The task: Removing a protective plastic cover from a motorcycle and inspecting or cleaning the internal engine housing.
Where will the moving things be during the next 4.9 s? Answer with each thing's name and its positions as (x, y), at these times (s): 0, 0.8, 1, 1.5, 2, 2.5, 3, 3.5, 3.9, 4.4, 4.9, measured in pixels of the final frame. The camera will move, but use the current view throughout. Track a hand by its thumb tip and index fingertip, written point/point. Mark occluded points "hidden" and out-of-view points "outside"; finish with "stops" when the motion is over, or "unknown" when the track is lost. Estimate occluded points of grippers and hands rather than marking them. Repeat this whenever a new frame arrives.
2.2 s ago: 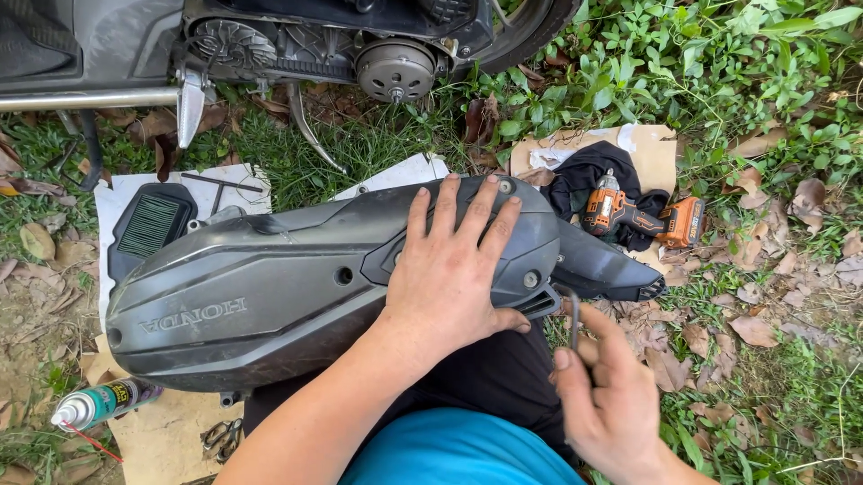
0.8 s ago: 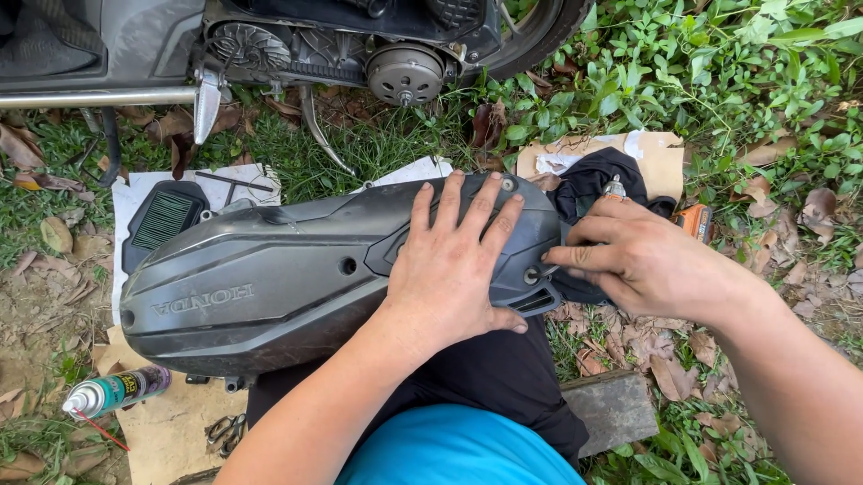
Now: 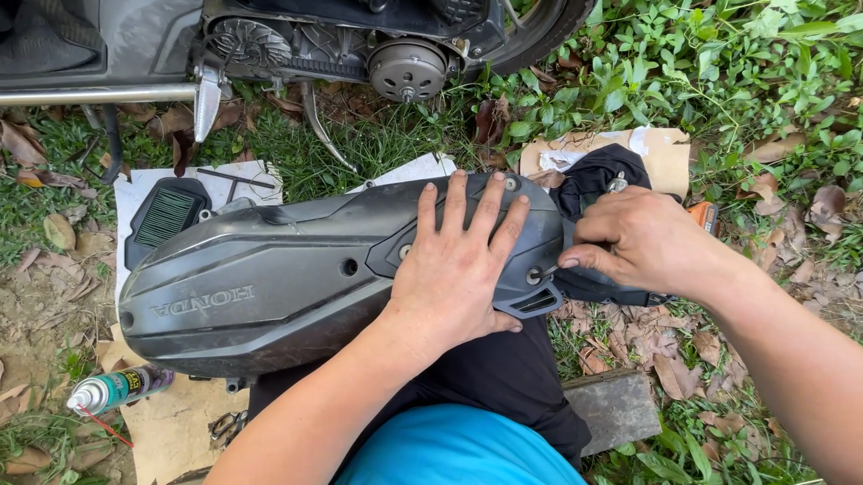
metal hex key: (553, 268) (551, 275) (549, 277) (551, 283) (553, 279) (569, 187) (532, 175) (531, 178) (543, 179) (566, 215) (546, 232)
right hand: (565, 262)/(590, 251) (560, 271)/(597, 267) (561, 272)/(599, 270) (560, 279)/(601, 284) (560, 283)/(564, 265) (595, 195)/(581, 186) (547, 178)/(531, 169) (550, 185)/(534, 172) (569, 185)/(555, 166) (585, 253)/(584, 211) (549, 316)/(576, 267)

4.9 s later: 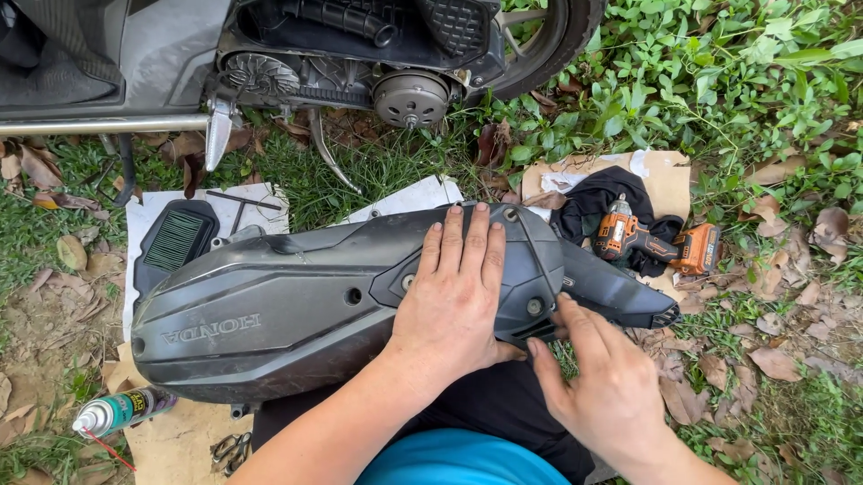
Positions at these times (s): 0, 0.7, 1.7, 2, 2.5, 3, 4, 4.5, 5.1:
metal hex key: (537, 260) (529, 264) (520, 203) (515, 208) (556, 160) (558, 164) (529, 198) stops
right hand: (540, 343)/(566, 295) (526, 246)/(534, 224) (540, 202)/(516, 196) (535, 206)/(514, 205) (535, 216)/(514, 213) (529, 214)/(512, 211) (554, 192)/(522, 197) (554, 195)/(521, 196) (550, 182)/(546, 172)

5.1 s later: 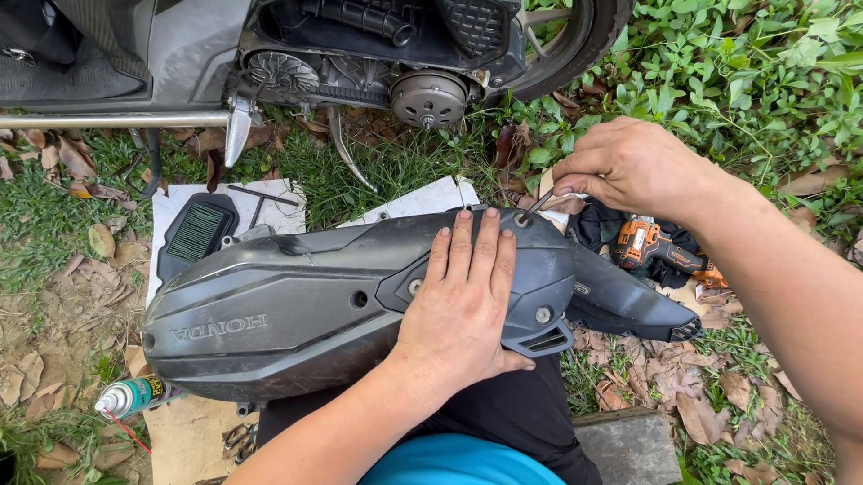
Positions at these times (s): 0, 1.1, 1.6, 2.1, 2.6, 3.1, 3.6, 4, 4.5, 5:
metal hex key: (545, 199) (551, 205) (550, 204) (553, 206) (551, 201) (553, 204) (541, 207) (576, 174) (575, 310) (562, 312)
right hand: (564, 186)/(561, 177) (567, 192)/(586, 183) (555, 204)/(578, 189) (555, 206)/(591, 201) (548, 202)/(581, 193) (550, 207)/(593, 204) (551, 205)/(554, 203) (602, 179)/(579, 168) (607, 324)/(575, 304) (588, 324)/(568, 307)

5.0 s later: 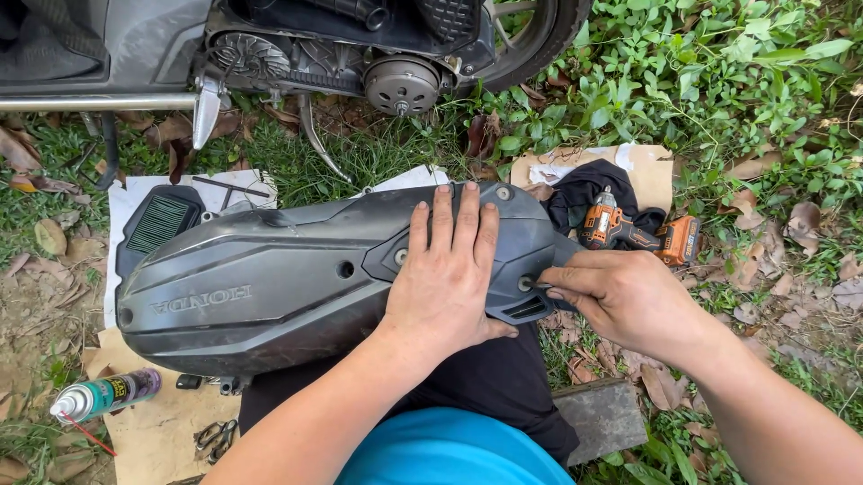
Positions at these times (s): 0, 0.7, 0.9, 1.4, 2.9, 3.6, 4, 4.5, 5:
metal hex key: (541, 284) (539, 280) (538, 281) (552, 280) (559, 250) (390, 254) (388, 255) (390, 252) (412, 215)
left hand: (508, 329)/(486, 203) (509, 331)/(485, 204) (507, 331)/(483, 204) (511, 327)/(483, 204) (432, 315)/(364, 204) (419, 311)/(354, 208) (421, 312)/(355, 208) (418, 313)/(353, 211) (383, 240)/(342, 207)
right hand: (565, 295)/(546, 280) (552, 284)/(559, 278) (549, 283)/(557, 275) (571, 277)/(593, 274) (587, 254)/(562, 246) (418, 253)/(394, 245) (418, 254)/(387, 248) (418, 246)/(393, 250) (432, 237)/(424, 185)

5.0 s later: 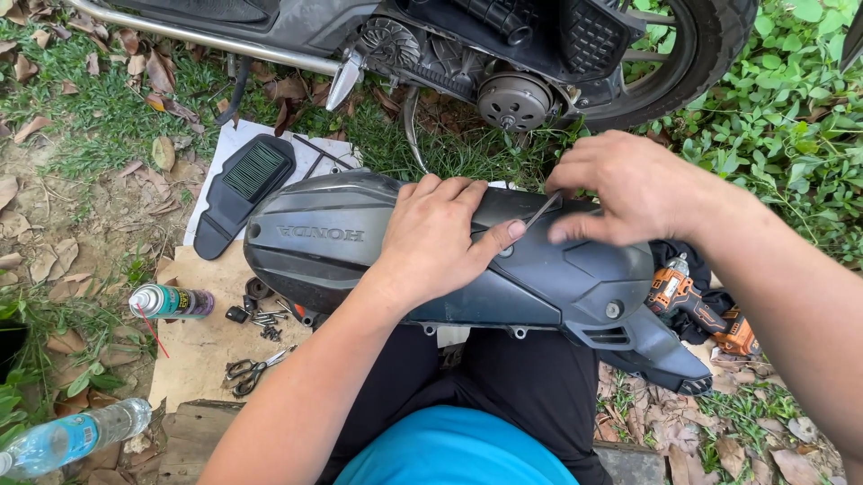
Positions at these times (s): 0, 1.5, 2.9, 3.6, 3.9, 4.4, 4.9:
grey Honda transmission cover: (453, 260) (454, 258) (464, 261) (455, 266) (472, 241) (444, 126) (424, 206)
metal hex key: (539, 214) (527, 250) (530, 235) hidden hidden hidden hidden
left hand: (517, 228)/(479, 188) (513, 326)/(486, 182) (519, 326)/(488, 190) (289, 201)/(240, 189) (267, 186)/(283, 197) (266, 40)/(251, 24) (398, 157)/(359, 148)
right hand: (554, 239)/(558, 190) (533, 240)/(581, 221) (545, 242)/(523, 221) (677, 257)/(642, 262) (695, 222)/(675, 235) (655, 94)/(632, 120) (537, 201)/(523, 224)

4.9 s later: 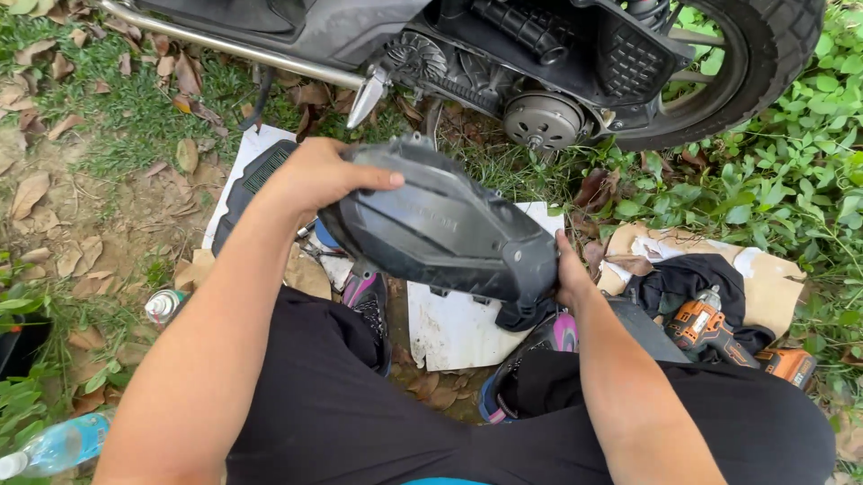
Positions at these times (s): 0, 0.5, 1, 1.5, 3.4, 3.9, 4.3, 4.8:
grey Honda transmission cover: (438, 226) (464, 238) (443, 225) (494, 272) hidden hidden (558, 352) (547, 342)
small dry brown leaf: hidden hidden hidden (429, 226) (395, 244) (398, 202) hidden hidden
thin black rubber gasket: hidden hidden hidden hidden (456, 247) (456, 247) (453, 240) (434, 231)
left hand: (409, 185)/(371, 170) (457, 262)/(451, 195) (429, 249)/(427, 181) (446, 352)/(467, 334) (383, 265)/(384, 207) (375, 210)/(382, 183) (385, 228)/(376, 224) (386, 244)/(379, 245)
right hand: (558, 223)/(542, 244) (529, 261)/(524, 264) (523, 236)/(506, 263) (610, 210)/(555, 208) unknown

